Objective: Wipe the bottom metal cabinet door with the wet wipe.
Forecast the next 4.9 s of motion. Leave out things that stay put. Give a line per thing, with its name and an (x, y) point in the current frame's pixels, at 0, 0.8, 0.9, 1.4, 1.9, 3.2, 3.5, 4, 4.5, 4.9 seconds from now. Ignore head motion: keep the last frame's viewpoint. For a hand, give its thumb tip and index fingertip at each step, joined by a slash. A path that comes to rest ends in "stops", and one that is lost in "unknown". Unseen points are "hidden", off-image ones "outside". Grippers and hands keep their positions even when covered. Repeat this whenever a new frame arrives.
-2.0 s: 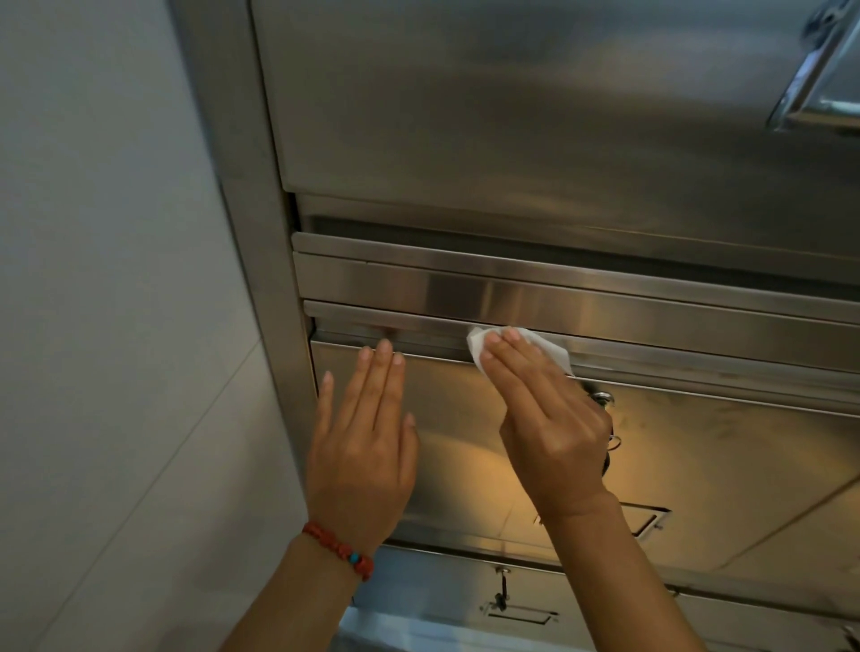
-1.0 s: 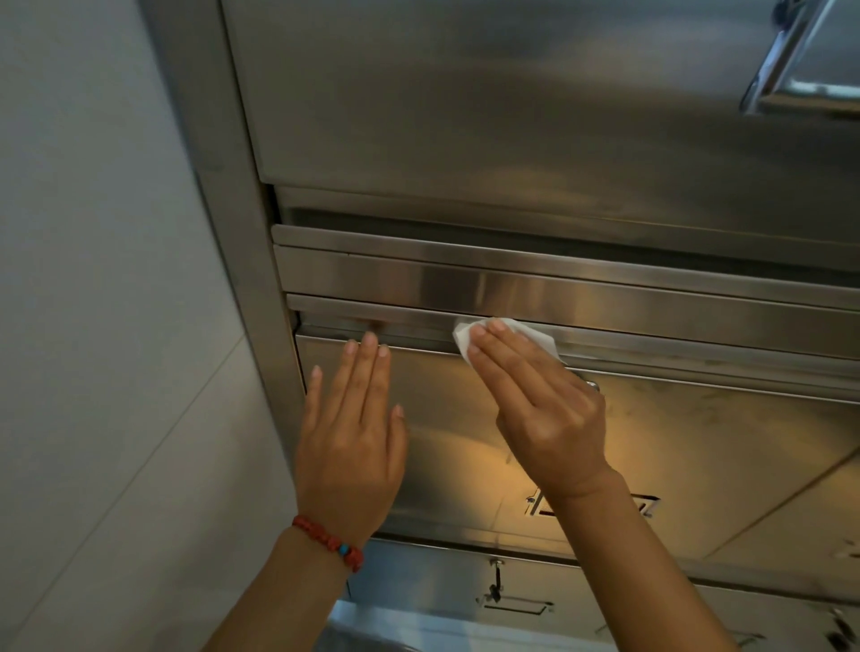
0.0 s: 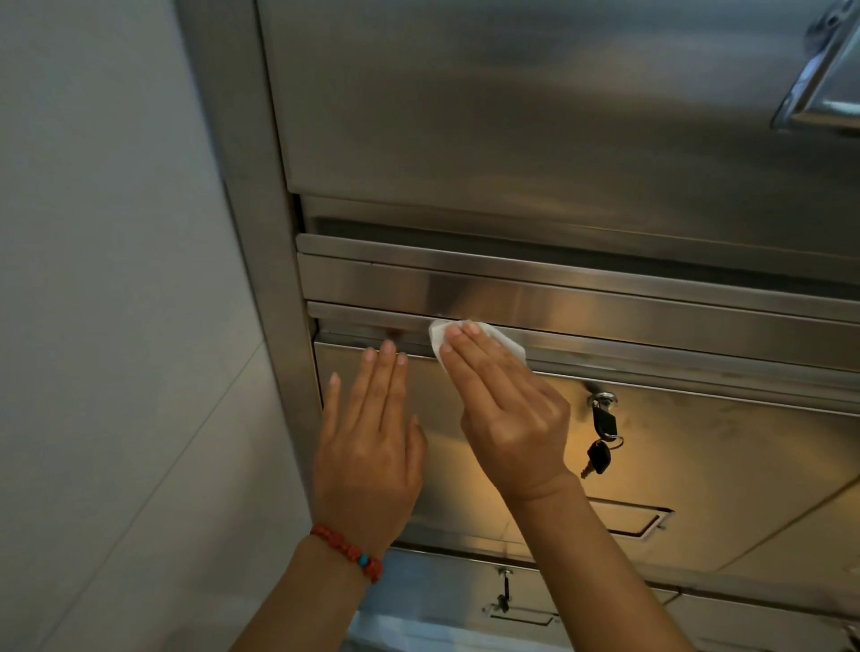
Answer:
white wet wipe: (476, 343) (433, 337) (432, 338) (519, 350) (490, 345) (551, 357) (593, 401) (836, 510) outside outside
left hand: (409, 409)/(394, 358) (412, 406)/(395, 361) (411, 407)/(394, 362) (405, 408)/(393, 358) (409, 410)/(394, 358) (437, 425)/(410, 368) (488, 451)/(465, 389) (702, 555)/(658, 476) outside outside
right hand: (466, 349)/(447, 334) (421, 341)/(408, 331) (425, 345)/(411, 332) (513, 354)/(494, 341) (483, 347)/(464, 334) (541, 368)/(520, 351) (594, 414)/(567, 400) (819, 531)/(803, 504) outside outside

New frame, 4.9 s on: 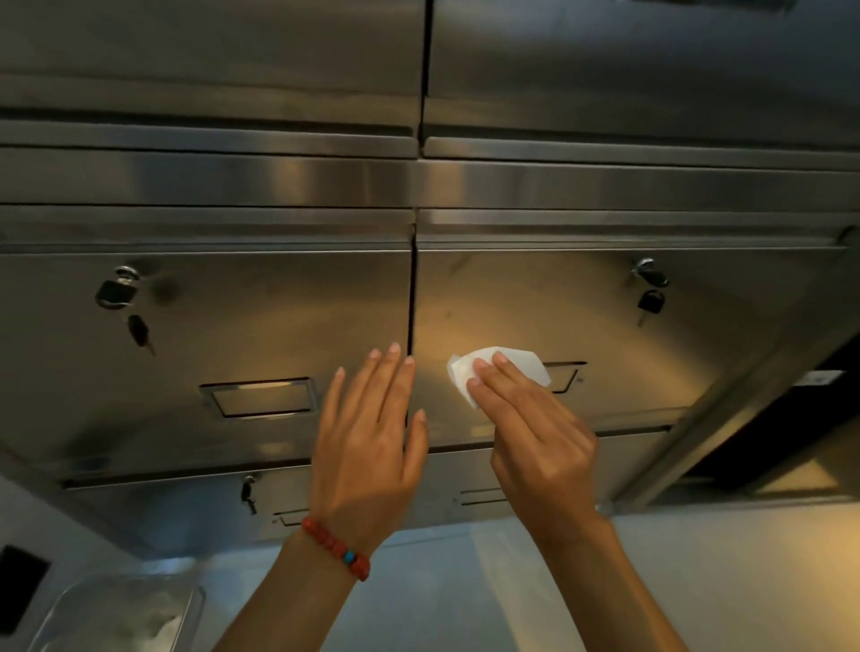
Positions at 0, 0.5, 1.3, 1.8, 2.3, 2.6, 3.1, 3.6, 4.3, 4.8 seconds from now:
white wet wipe: (497, 371) (479, 382) (477, 412) (465, 429) (450, 451) (459, 448) (444, 442) (433, 448) (426, 452) (433, 447)
left hand: (416, 407)/(403, 360) (427, 413)/(418, 379) (437, 437)/(429, 403) (426, 455)/(416, 424) (413, 473)/(401, 444) (411, 471)/(398, 441) (397, 462)/(389, 437) stops
right hand: (494, 388)/(478, 372) (470, 396)/(463, 383) (470, 421)/(462, 412) (455, 437)/(454, 430) (441, 459)/(439, 454) (452, 455)/(448, 451) (433, 450)/(425, 445) (423, 453)/(419, 447) (417, 458)/(411, 449) (422, 453)/(418, 447)

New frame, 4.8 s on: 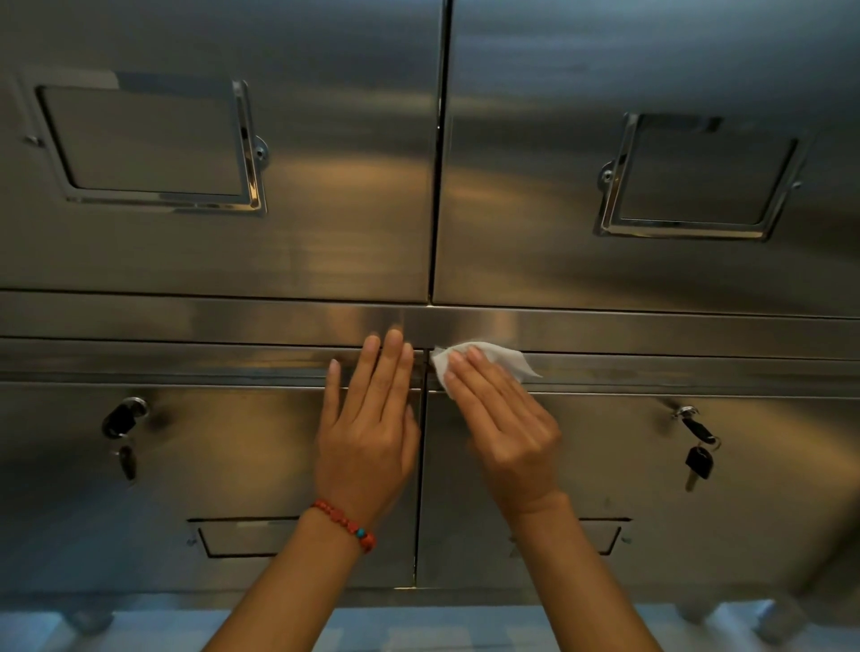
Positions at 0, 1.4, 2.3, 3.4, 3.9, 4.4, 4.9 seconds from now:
white wet wipe: (482, 364) (485, 369) (531, 375) (533, 375) (550, 375) (620, 380) (656, 378)
left hand: (402, 393)/(397, 340) (404, 395)/(397, 339) (405, 399)/(399, 340) (407, 399)/(399, 340) (405, 396)/(397, 341) (417, 401)/(398, 341) (515, 388)/(512, 316)
right hand: (461, 382)/(453, 358) (469, 382)/(455, 364) (520, 390)/(499, 367) (524, 388)/(502, 365) (552, 385)/(524, 368) (623, 392)/(593, 369) (650, 396)/(629, 369)

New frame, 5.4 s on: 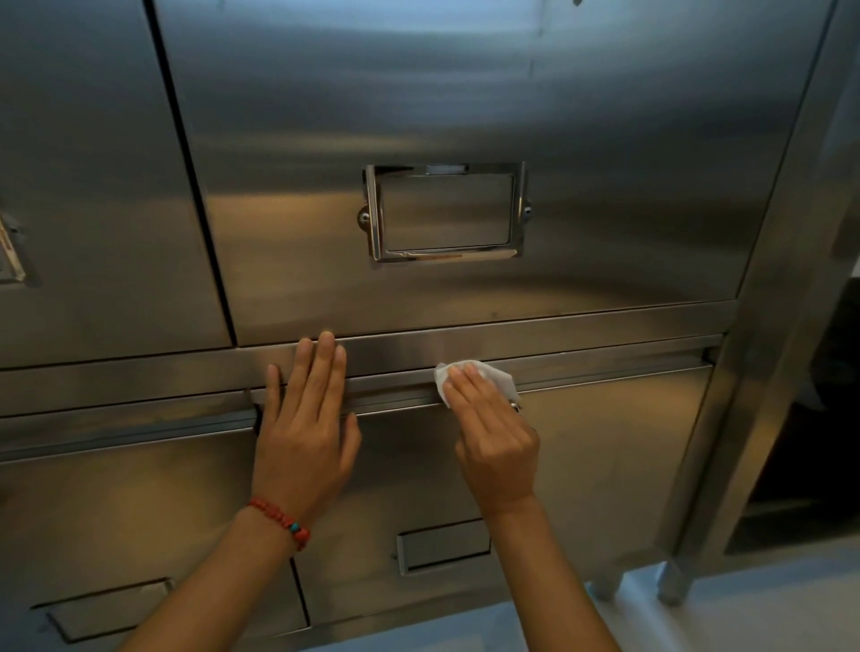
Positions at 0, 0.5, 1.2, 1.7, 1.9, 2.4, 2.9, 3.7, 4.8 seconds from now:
white wet wipe: (476, 383) (471, 383) (464, 385) (445, 388) (472, 385) (460, 385) (439, 386) (438, 386) (529, 376)
right hand: (477, 392)/(453, 373) (467, 392)/(445, 375) (463, 394)/(442, 377) (444, 397)/(423, 379) (471, 392)/(450, 376) (452, 396)/(434, 378) (438, 394)/(416, 377) (443, 391)/(419, 377) (521, 391)/(509, 366)

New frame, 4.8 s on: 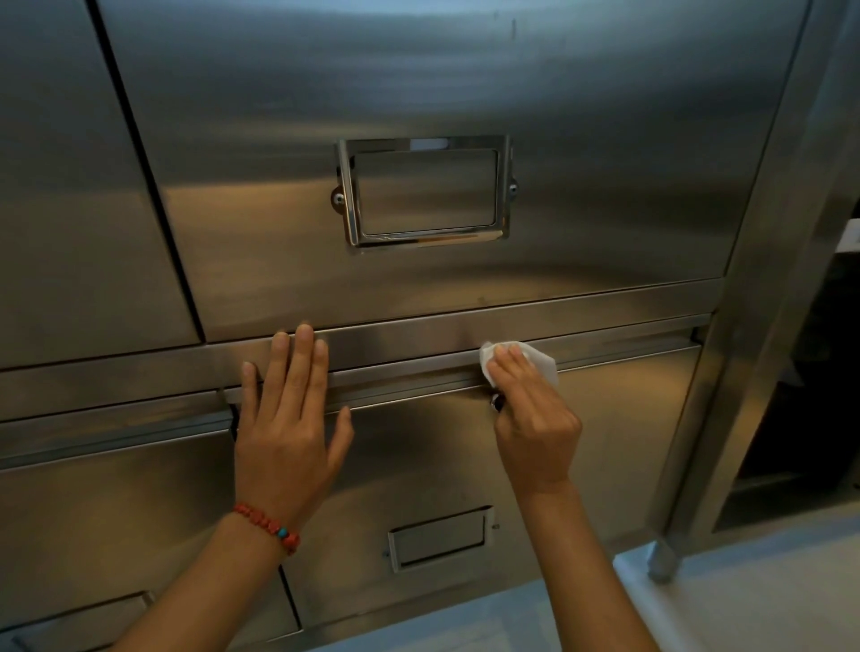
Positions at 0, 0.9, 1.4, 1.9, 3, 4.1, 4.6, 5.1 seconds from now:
white wet wipe: (519, 363) (538, 362) (568, 359) (587, 357) (601, 353) (659, 343) (683, 341) (701, 336)
right hand: (511, 379)/(498, 354) (533, 370)/(518, 351) (558, 368)/(545, 350) (575, 366)/(562, 349) (593, 365)/(583, 345) (651, 353)/(643, 335) (674, 347)/(655, 333) (692, 346)/(665, 335)

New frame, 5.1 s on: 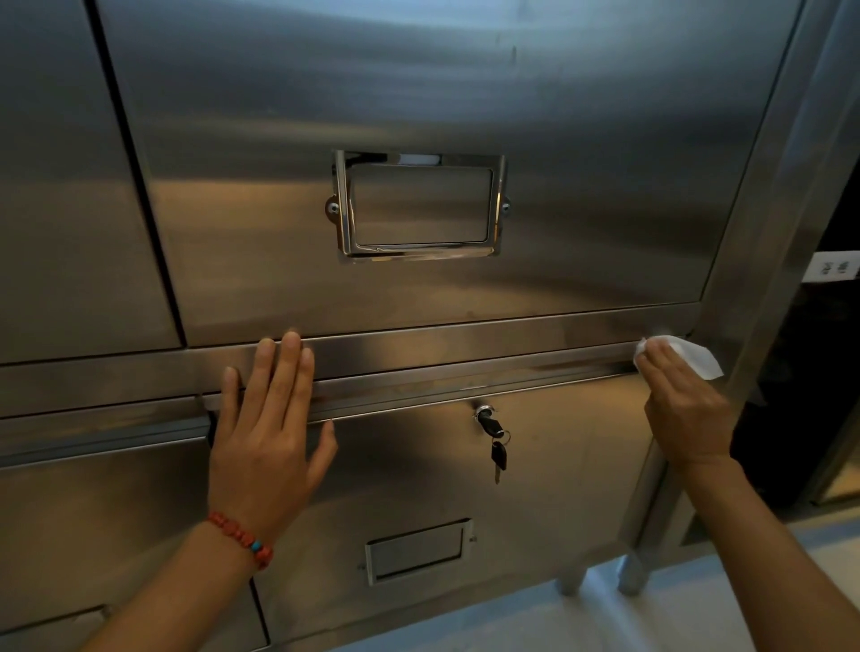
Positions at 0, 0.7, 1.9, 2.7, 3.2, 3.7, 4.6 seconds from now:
white wet wipe: (677, 358) (649, 364) (486, 383) (406, 397) (382, 398) (371, 389) (413, 288)
left hand: (325, 410)/(298, 343) (325, 411)/(297, 343) (323, 419)/(299, 346) (315, 460)/(301, 361) (312, 443)/(297, 387) (310, 426)/(306, 384) (293, 334)/(290, 310)
right hand: (669, 367)/(643, 355) (630, 375)/(616, 356) (480, 404)/(450, 387) (393, 417)/(375, 403) (371, 412)/(354, 399) (365, 402)/(343, 392) (415, 323)/(381, 276)

